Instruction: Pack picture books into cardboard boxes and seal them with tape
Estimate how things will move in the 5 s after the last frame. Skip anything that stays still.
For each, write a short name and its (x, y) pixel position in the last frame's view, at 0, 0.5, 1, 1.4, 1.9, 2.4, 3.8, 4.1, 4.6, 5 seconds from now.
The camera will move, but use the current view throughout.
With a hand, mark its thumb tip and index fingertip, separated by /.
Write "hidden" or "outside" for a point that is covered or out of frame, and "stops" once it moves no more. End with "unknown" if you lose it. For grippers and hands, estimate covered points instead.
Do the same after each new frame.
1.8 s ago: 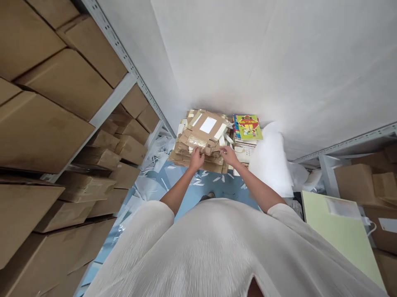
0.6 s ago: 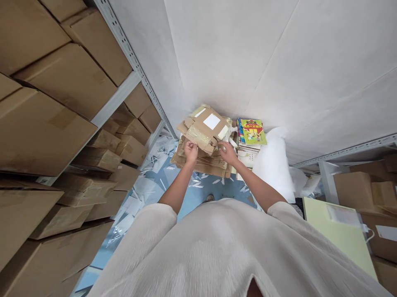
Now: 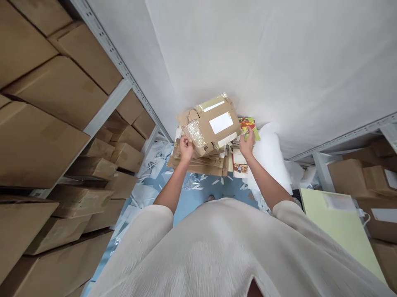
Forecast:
small brown cardboard box with white labels: (211, 125) (259, 145) (311, 183) (342, 218) (376, 250) (383, 249) (380, 248) (378, 247) stops
crumpled white label scrap: hidden hidden hidden hidden hidden (375, 281) (361, 258) stops
left hand: (193, 137)/(188, 139) (238, 143)/(235, 142) (288, 171)/(285, 168) (317, 198)/(316, 196) (345, 214)/(347, 212) (359, 216)/(361, 214) (371, 230)/(373, 227) (366, 230)/(389, 226) (369, 231)/(377, 233) (377, 248)/(386, 247)
right hand: (242, 135)/(245, 128) (282, 163)/(282, 159) (320, 214)/(322, 214) (346, 253)/(347, 255) unknown

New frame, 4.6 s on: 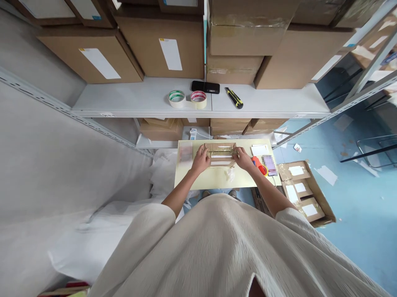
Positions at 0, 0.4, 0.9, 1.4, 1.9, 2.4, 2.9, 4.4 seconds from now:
small brown cardboard box with white labels: (220, 154) (221, 155) (223, 154) (223, 162) (221, 162) (221, 163) (223, 163) (223, 166)
blue and orange tape dispenser: (259, 166) (259, 166) (259, 166) (259, 166) (255, 164) (255, 164) (238, 148) (233, 153)
crumpled white label scrap: (230, 174) (230, 174) (232, 173) (233, 183) stops
left hand: (210, 157)/(210, 149) (220, 157)/(219, 147) (222, 157)/(221, 146) (222, 166)/(220, 155) (220, 165)/(219, 155) (219, 165)/(217, 155) (220, 165)/(219, 155) (215, 153)/(208, 149)
right hand: (235, 155)/(233, 149) (235, 155)/(233, 149) (236, 155)/(234, 146) (235, 162)/(233, 153) (254, 167)/(257, 167) (256, 168)/(256, 168) (239, 153)/(243, 150) (238, 162)/(238, 153)

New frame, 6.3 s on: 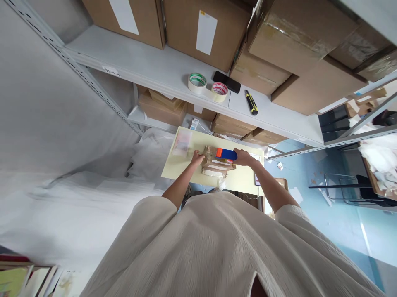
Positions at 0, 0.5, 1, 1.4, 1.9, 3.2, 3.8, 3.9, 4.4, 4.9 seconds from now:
small brown cardboard box with white labels: (216, 165) (217, 165) (217, 164) (217, 164) (217, 164) (225, 164) stops
blue and orange tape dispenser: (226, 154) (225, 155) (226, 155) (227, 156) (229, 156) (251, 165) (244, 164) stops
right hand: (231, 163)/(233, 156) (232, 162)/(232, 156) (233, 163)/(232, 157) (235, 164)/(233, 157) (237, 168)/(236, 159) (260, 173)/(256, 167) (252, 171)/(247, 165) (252, 170)/(247, 165) (248, 171)/(246, 167) (248, 171)/(247, 169)

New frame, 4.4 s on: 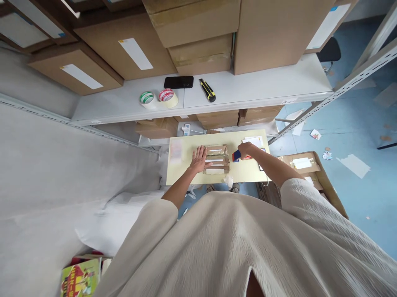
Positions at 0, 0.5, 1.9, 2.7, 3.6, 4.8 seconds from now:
small brown cardboard box with white labels: (214, 159) (214, 159) (209, 151) (205, 147) (205, 152) (208, 153)
crumpled white label scrap: (228, 180) (228, 180) (230, 135) (218, 124) hidden hidden
left hand: (212, 162)/(206, 148) (211, 159)/(207, 148) (198, 159)/(193, 153) (186, 148)/(190, 146) (201, 160)/(206, 159) (204, 167)/(199, 152)
right hand: (243, 159)/(241, 154) (245, 159)/(247, 156) (220, 159)/(225, 152) (223, 143)/(222, 140) (209, 158)/(210, 158) (217, 148)/(218, 136)

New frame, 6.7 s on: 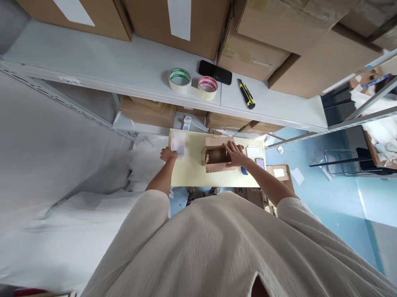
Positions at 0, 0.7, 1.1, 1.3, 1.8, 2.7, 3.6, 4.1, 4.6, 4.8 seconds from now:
small book wrapped in white foam: (177, 144) (212, 137) (223, 154) (221, 157) (219, 158) hidden hidden hidden hidden hidden
crumpled white label scrap: hidden hidden hidden hidden hidden hidden (226, 143) (234, 135) (227, 133) (227, 133)
left hand: (175, 152)/(171, 150) (203, 147)/(199, 145) (213, 154)/(215, 151) (213, 152)/(215, 147) (215, 170)/(205, 150) (211, 157)/(218, 143) (212, 163)/(216, 151) (213, 163)/(215, 152) (214, 160)/(214, 150) (213, 159)/(214, 149)
right hand: (225, 167)/(224, 143) (224, 165)/(224, 143) (232, 162)/(237, 143) (232, 162)/(236, 144) (234, 152)/(231, 151) (231, 149)/(230, 141) (234, 149)/(232, 149) (239, 142)/(238, 142) (245, 159)/(244, 158) (245, 164)/(247, 164)

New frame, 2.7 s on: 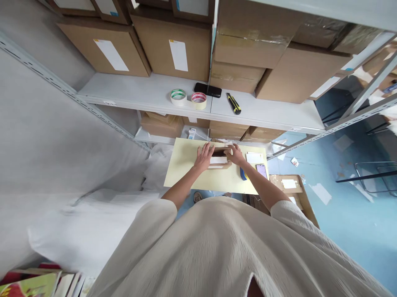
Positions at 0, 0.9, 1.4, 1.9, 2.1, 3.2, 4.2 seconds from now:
blue and orange tape dispenser: (244, 172) (244, 172) (244, 172) (244, 169) (244, 169) (245, 155) hidden
crumpled white label scrap: hidden (225, 149) (233, 142) (227, 141) (227, 141) (227, 141) hidden
left hand: (208, 159)/(214, 146) (209, 166)/(214, 155) (210, 165)/(213, 156) (211, 163)/(212, 154) (210, 162)/(212, 154) (212, 163)/(214, 154) (217, 146)/(217, 145)
right hand: (227, 153)/(227, 146) (230, 153)/(229, 153) (236, 147)/(236, 147) (244, 164)/(243, 163) (244, 168)/(247, 169) (244, 159)/(247, 155) unknown

